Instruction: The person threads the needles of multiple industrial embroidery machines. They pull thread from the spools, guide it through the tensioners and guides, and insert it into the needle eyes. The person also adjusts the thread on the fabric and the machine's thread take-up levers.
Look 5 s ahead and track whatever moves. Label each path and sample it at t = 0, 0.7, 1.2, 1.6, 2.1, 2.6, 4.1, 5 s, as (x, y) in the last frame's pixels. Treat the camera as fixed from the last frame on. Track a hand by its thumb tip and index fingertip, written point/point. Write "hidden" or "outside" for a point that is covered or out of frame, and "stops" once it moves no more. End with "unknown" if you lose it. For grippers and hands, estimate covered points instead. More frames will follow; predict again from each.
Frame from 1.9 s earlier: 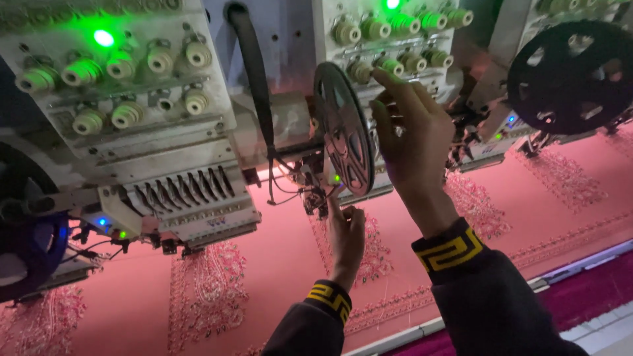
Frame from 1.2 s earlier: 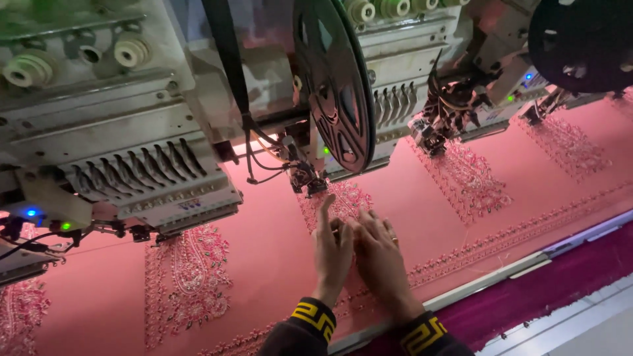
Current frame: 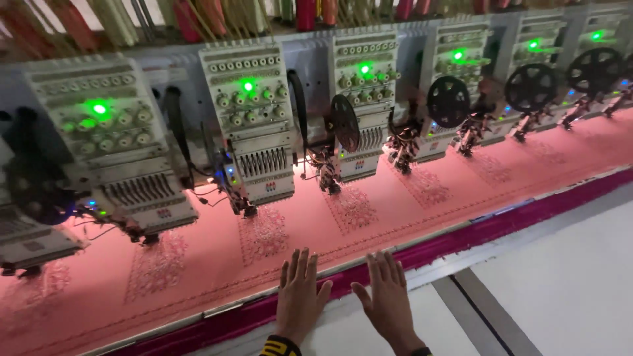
left hand: (330, 280)/(315, 255) outside outside outside outside (270, 223)/(259, 207) (294, 207)/(294, 203) (295, 208)/(295, 203)
right hand: (352, 284)/(369, 255) outside outside outside outside (277, 223)/(288, 205) (307, 188)/(307, 190) (304, 189)/(305, 192)

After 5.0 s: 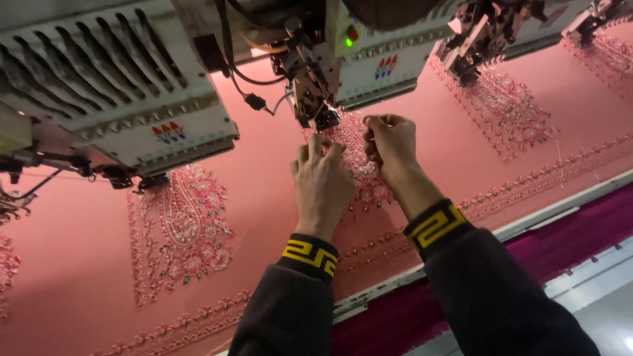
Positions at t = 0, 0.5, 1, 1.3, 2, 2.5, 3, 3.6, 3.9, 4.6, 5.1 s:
thin pink thread: (363, 119) (371, 109) (371, 99) (374, 93) hidden hidden hidden hidden hidden hidden hidden
left hand: (346, 169)/(343, 155) (347, 171)/(343, 156) (348, 172)/(344, 156) (347, 171)/(344, 156) (348, 170)/(344, 155) (341, 172)/(341, 157) (343, 172)/(343, 157) (346, 174)/(347, 162) (351, 177)/(346, 162) (359, 172)/(356, 158) (349, 181)/(358, 162)
right hand: (367, 118)/(368, 126) (376, 113)/(373, 112) (376, 100)/(374, 100) (378, 93)/(375, 95) (394, 111)/(386, 112) (362, 159)/(357, 146) (373, 128)/(386, 104) (390, 184)/(389, 168) (366, 161)/(368, 157) (373, 149)/(373, 153) (369, 212)/(366, 215)

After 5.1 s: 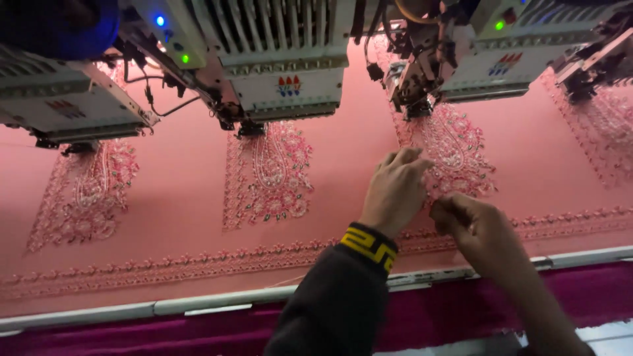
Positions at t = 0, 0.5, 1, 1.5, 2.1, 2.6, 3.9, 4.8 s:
thin pink thread: hidden (382, 186) (337, 184) (358, 124) (363, 132) (363, 167) (373, 123) (373, 129)
left hand: (418, 181)/(432, 164) (383, 187)/(382, 172) (334, 182)/(336, 177) (353, 180)/(356, 175) (365, 176)/(370, 171) (357, 166)/(362, 163) (382, 182)/(391, 179) (377, 192)/(386, 191)
right hand: (435, 216)/(429, 219) (382, 183)/(375, 192) (362, 177)/(353, 171) (358, 124)/(360, 126) (369, 131)/(369, 140) (371, 171)/(372, 175) (379, 125)/(373, 122) (386, 133)/(393, 140)

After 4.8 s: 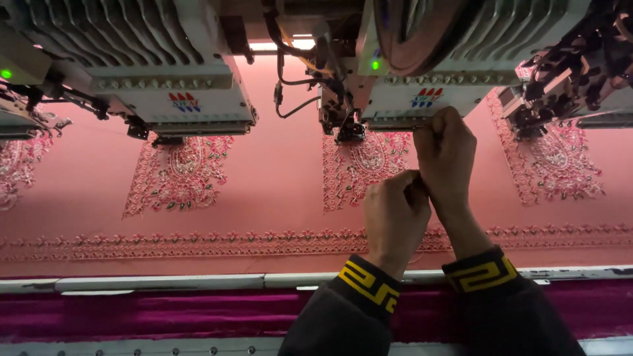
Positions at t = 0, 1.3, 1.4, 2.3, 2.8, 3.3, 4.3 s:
thin pink thread: (418, 126) (420, 230) (405, 244) (367, 248) (249, 233) (266, 217) (377, 209)
left hand: (420, 190)/(428, 190) (408, 191)/(413, 209) (389, 200)/(399, 207) (347, 263)/(345, 274) (241, 234)/(248, 237) (242, 220)/(254, 214) (270, 217)/(278, 220)
right hand: (429, 131)/(436, 138) (432, 184)/(424, 168) (440, 199)/(435, 177) (382, 232)/(373, 220) (282, 255)/(267, 238) (293, 203)/(281, 206) (398, 209)/(396, 197)

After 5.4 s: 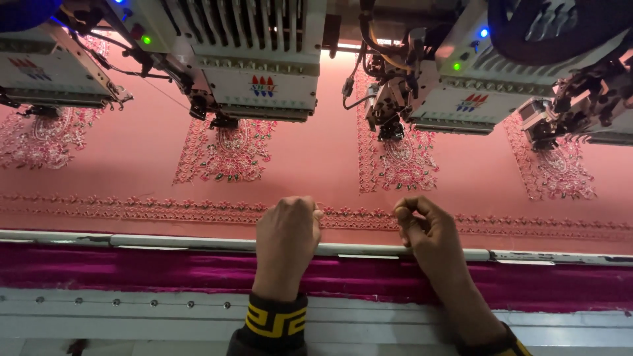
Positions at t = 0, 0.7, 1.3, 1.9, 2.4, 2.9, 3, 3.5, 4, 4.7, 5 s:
thin pink thread: (396, 214) (325, 203) (433, 233) (428, 244) (438, 228) (426, 220) (428, 220) (447, 228) (438, 229) (502, 242) (459, 223)
left hand: (318, 217)/(313, 224) (320, 193)/(323, 207) (340, 204)/(342, 218) (367, 218)/(363, 228) (368, 216)/(360, 230) (369, 221)/(362, 233) (370, 219)/(363, 232) (377, 226)/(372, 234) (399, 237)/(394, 245) (378, 242)/(376, 249) (434, 245)/(431, 248)
right hand: (397, 210)/(390, 215) (331, 206)/(324, 206) (447, 232)/(444, 223) (448, 252)/(440, 245) (445, 231)/(442, 228) (431, 240)/(434, 233) (439, 236)/(433, 231) (457, 250)/(455, 234) (440, 233)/(437, 239) (508, 252)/(502, 242) (462, 232)/(459, 221)

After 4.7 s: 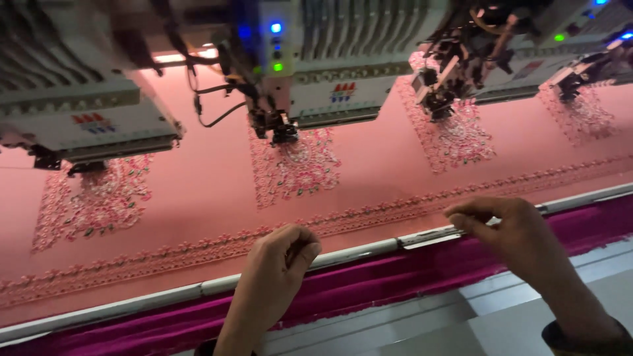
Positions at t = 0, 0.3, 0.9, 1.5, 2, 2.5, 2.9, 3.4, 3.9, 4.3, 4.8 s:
thin pink thread: (443, 214) (400, 204) (416, 192) (433, 189) (432, 188) (430, 189) (431, 188) (476, 185) (495, 183) (506, 182) (511, 186)
left hand: (320, 246)/(319, 255) (373, 236)/(372, 240) (355, 229)/(356, 232) (342, 228)/(369, 230) (372, 231)/(369, 235) (378, 222)/(372, 228) (343, 228)/(340, 242) (407, 230)/(407, 217) (399, 241)/(390, 258) (470, 254)/(466, 262) (441, 283)/(441, 256)
right hand: (449, 222)/(443, 214) (404, 213)/(400, 202) (419, 200)/(417, 192) (436, 197)/(434, 189) (434, 195)/(431, 190) (435, 197)/(430, 192) (435, 196)/(430, 191) (481, 192)/(474, 186) (498, 190)/(494, 184) (510, 190)/(504, 183) (513, 194)/(508, 185)

